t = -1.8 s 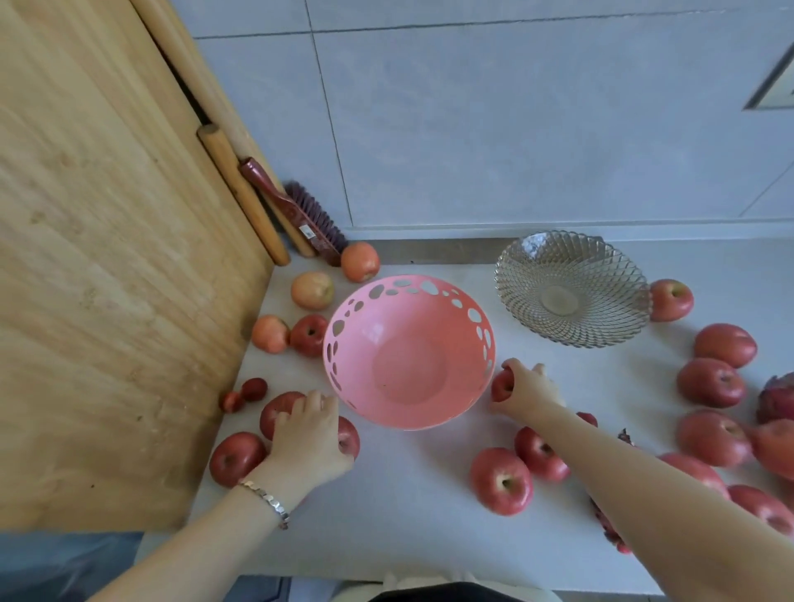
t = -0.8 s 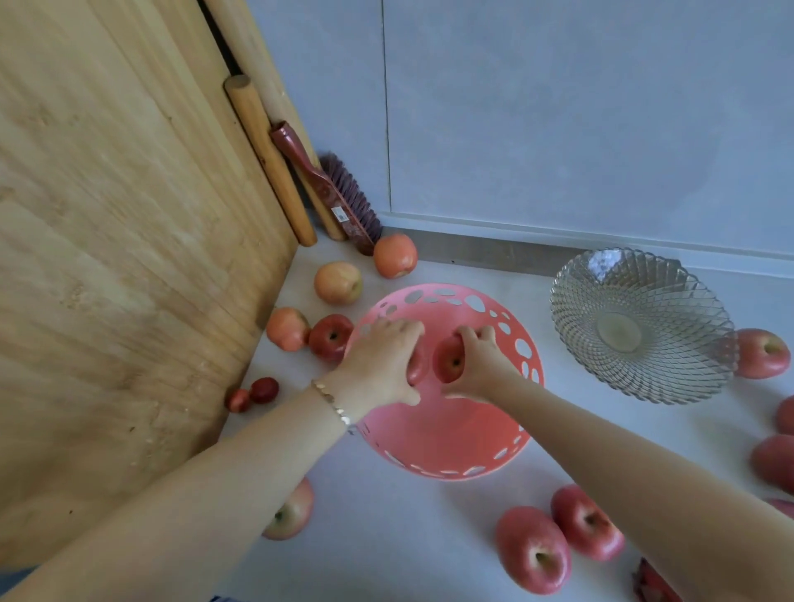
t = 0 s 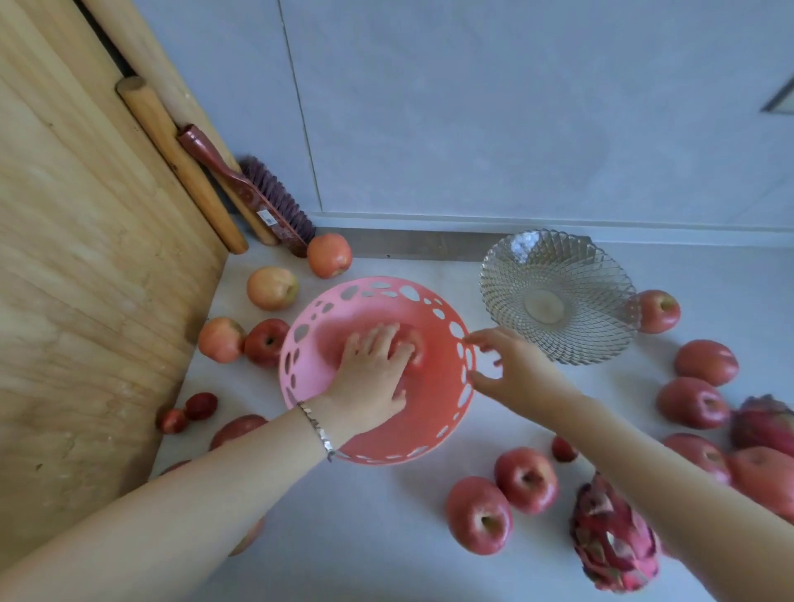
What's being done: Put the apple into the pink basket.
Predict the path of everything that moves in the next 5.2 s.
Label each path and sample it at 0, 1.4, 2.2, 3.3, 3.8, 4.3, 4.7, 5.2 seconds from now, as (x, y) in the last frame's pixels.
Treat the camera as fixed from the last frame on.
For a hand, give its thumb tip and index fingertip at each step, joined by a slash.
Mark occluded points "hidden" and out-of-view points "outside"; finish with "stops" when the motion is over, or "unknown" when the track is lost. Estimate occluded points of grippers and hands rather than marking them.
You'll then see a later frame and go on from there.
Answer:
red apple: (479, 515) (350, 404) (364, 400) (352, 400) stops
red apple: (526, 479) (394, 397) (408, 396) stops
red apple: (239, 437) (239, 437) (239, 437) (252, 396) (394, 302) (378, 304) stops
red apple: (178, 495) (178, 495) (178, 495) (172, 448) (318, 347) (332, 326) (335, 317) (325, 350)
left hand: (403, 386)/(410, 342) (363, 434)/(345, 383) (380, 427)/(356, 353) (211, 457)/(189, 421) (346, 370)/(320, 316) (350, 350)/(341, 295) (349, 340)/(339, 296) (342, 368)/(325, 327)
right hand: (469, 374)/(461, 338) (384, 428)/(387, 373) (407, 430)/(403, 381) (241, 440)/(237, 363) (374, 327)/(392, 282) (371, 329)/(381, 285) (379, 347)/(381, 308) (376, 353)/(377, 319)

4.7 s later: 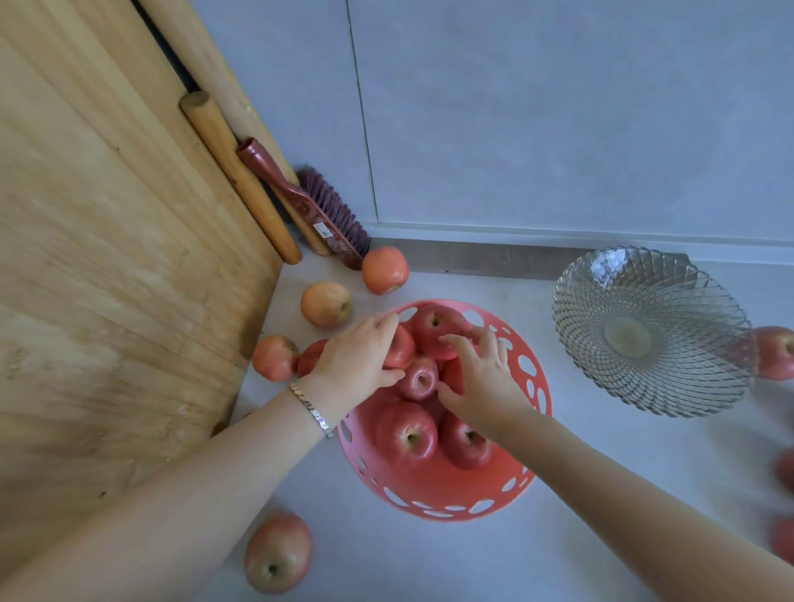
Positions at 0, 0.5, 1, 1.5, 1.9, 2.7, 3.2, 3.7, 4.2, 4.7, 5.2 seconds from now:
red apple: (391, 348) (379, 383) (365, 398) (365, 398) (372, 390) (371, 398) (372, 399) (375, 398) (378, 393) stops
yellow-pink apple: (278, 554) (278, 554) (278, 554) (318, 462) (453, 372) (382, 340) (385, 347) stops
left hand: (405, 371)/(394, 321) (396, 401)/(379, 353) (317, 480)/(281, 458) (349, 476)/(317, 435) (399, 397)/(383, 340) (395, 420)/(369, 360) (396, 421)/(376, 328) (396, 421)/(375, 328) (423, 402)/(383, 314) (416, 402)/(382, 320) (411, 397)/(386, 316)
right hand: (438, 382)/(440, 336) (434, 389)/(435, 349) (419, 427)/(411, 381) (346, 535)/(325, 417) (423, 407)/(454, 340) (362, 357)/(382, 305) (456, 415)/(441, 384) (439, 395)/(437, 366) (440, 427)/(438, 373) (417, 397)/(418, 375) (410, 419)/(432, 425)

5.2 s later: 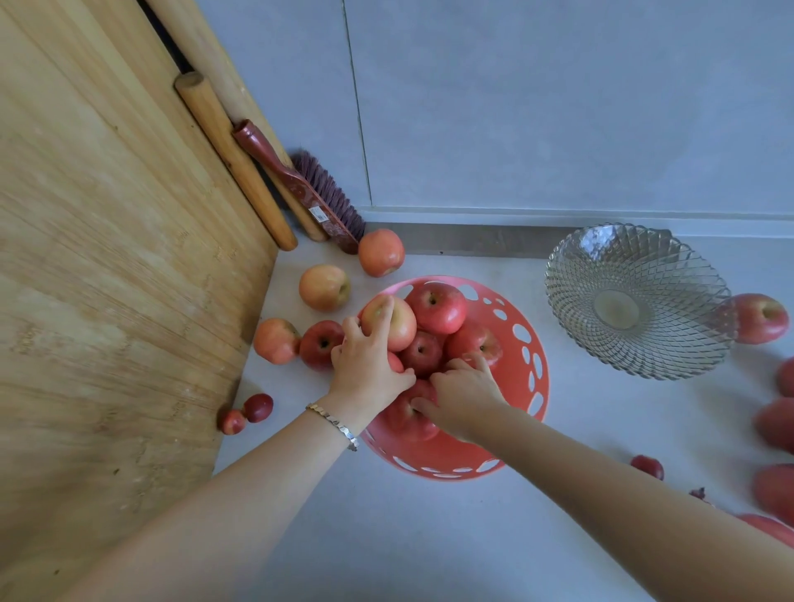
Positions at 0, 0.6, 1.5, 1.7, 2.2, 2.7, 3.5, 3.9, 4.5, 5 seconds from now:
red apple: (385, 367) (379, 375) (346, 378) (346, 378) (376, 378) stops
dark red apple: (323, 345) (323, 345) (343, 303) (433, 377) (451, 442) (452, 446) (446, 442) (467, 437) (460, 437) (459, 443)
orange-yellow apple: (277, 340) (277, 340) (277, 340) (277, 340) (277, 340) (304, 353) (374, 386) (409, 433) (405, 429) (394, 431)
left hand: (413, 372)/(385, 294) (420, 392)/(382, 317) (376, 337)/(342, 235) (437, 424)/(453, 326) (381, 407)/(385, 347) (319, 347)/(296, 309) (408, 426)/(374, 349) (420, 483)/(423, 402) (420, 462)/(419, 389) (384, 308)/(373, 298)
right hand: (413, 393)/(433, 399) (420, 386)/(420, 378) (371, 335)/(387, 283) (392, 394)/(399, 347) (427, 444)/(430, 399) (429, 400)/(435, 376) (431, 486)/(424, 404) (468, 480)/(449, 403) (437, 472)/(435, 394) (421, 360)/(422, 324)

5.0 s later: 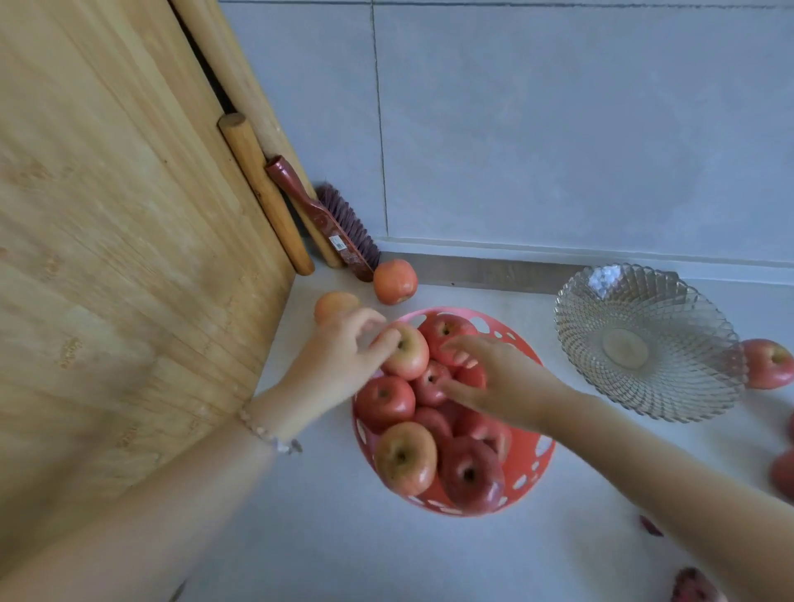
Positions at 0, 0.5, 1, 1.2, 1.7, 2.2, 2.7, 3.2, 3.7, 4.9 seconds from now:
yellow-green apple: (336, 310) (346, 310) (367, 281) (431, 318) (474, 387) (524, 383) (589, 363) (596, 372) (522, 437) (525, 430)
orange-red apple: (395, 282) (390, 282) (465, 277) (527, 381) (512, 427) (546, 451) (535, 433) (513, 350) (520, 362) (526, 369)
left hand: (400, 335)/(390, 325) (351, 331)/(354, 289) (386, 311)/(367, 256) (449, 354)/(434, 280) (492, 430)/(480, 345) (542, 431)/(527, 338) (547, 466)/(530, 384) (515, 385)/(514, 320) (514, 390)/(527, 333) (536, 363)/(512, 330)
right hand: (434, 387)/(436, 351) (401, 297)/(372, 263) (453, 281)/(478, 256) (522, 386)/(536, 358) (519, 414)/(523, 393) (513, 452)/(525, 330) (556, 388)/(590, 323) (563, 399)/(591, 333) (509, 473)/(500, 386) (492, 428)/(534, 368)

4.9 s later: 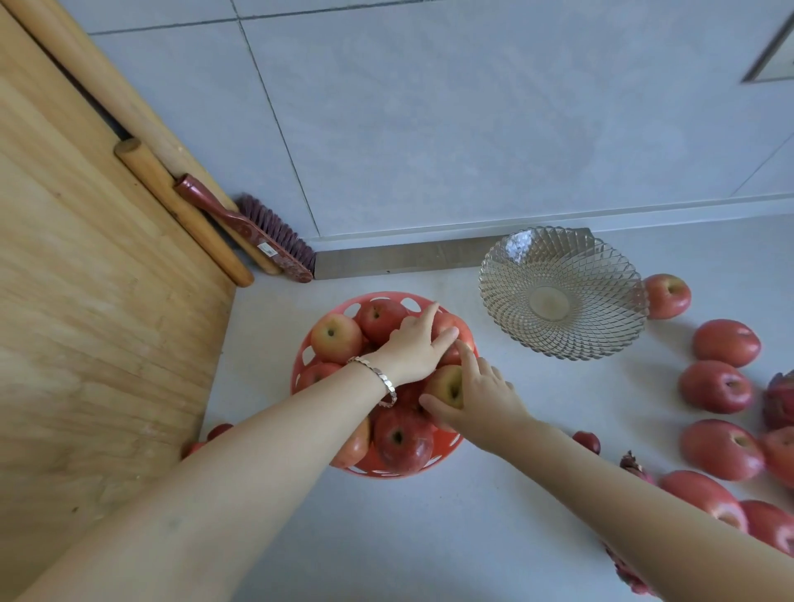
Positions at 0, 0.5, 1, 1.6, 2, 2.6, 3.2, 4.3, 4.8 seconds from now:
pink dragon fruit: (639, 528) (639, 528) (640, 529) (498, 355) (369, 345) (388, 362) (395, 360) (375, 354) (375, 354)
dark red plum: (586, 443) (586, 443) (586, 443) (586, 443) (586, 443) (586, 443) (581, 442) (411, 395) (408, 393)
left hand: (454, 330)/(434, 304) (504, 397)/(495, 396) (547, 444)/(542, 442) (366, 363)/(364, 341) (338, 372)/(310, 348) (393, 383)/(393, 325) (399, 397)/(409, 323) (320, 374)/(312, 341) (247, 439)/(232, 424)
right hand: (418, 395)/(454, 335) (599, 415)/(603, 387) (598, 529)/(653, 488) (469, 387)/(500, 298) (368, 387)/(365, 310) (427, 338)/(427, 297) (571, 454)/(573, 428) (404, 399)/(394, 371) (296, 435)/(284, 414)

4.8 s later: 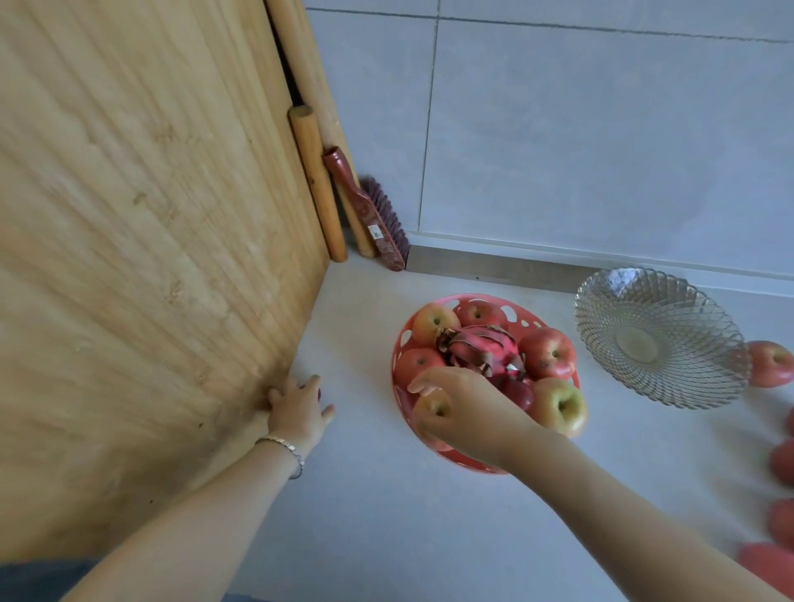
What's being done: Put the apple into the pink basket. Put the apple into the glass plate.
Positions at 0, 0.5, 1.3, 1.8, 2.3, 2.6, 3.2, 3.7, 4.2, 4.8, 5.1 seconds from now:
pink perforated basket: (485, 384) (485, 384) (485, 384) (485, 384) (485, 384) (485, 384) (484, 384) (487, 318) (481, 293) stops
patterned glass plate: (661, 338) (661, 338) (661, 338) (661, 338) (661, 338) (661, 338) (661, 338) (661, 338) (661, 338) (657, 337) (641, 335)
dark red plum: (311, 395) (379, 345) (586, 374) (551, 316) (535, 323) (527, 326) (529, 327) (529, 327) hidden hidden hidden
small orange-red plum: hidden hidden (469, 388) (479, 395) (483, 298) stops
left hand: (329, 403)/(315, 386) (391, 359)/(397, 332) (490, 401)/(484, 380) (483, 380)/(488, 368) (448, 374)/(460, 364) (453, 367)/(465, 355) (412, 361)/(402, 379) (419, 296)/(419, 314) (483, 299)/(462, 271) (649, 402)/(645, 413) (659, 391)/(667, 388)
right hand: (418, 406)/(403, 385) (443, 371)/(441, 351) (557, 371)/(555, 375) (537, 319)/(540, 298) (522, 319)/(514, 311) (525, 338)/(517, 331) (572, 390)/(543, 422) (566, 323)/(547, 348) (547, 355)/(542, 358) (772, 457)/(758, 446) outside

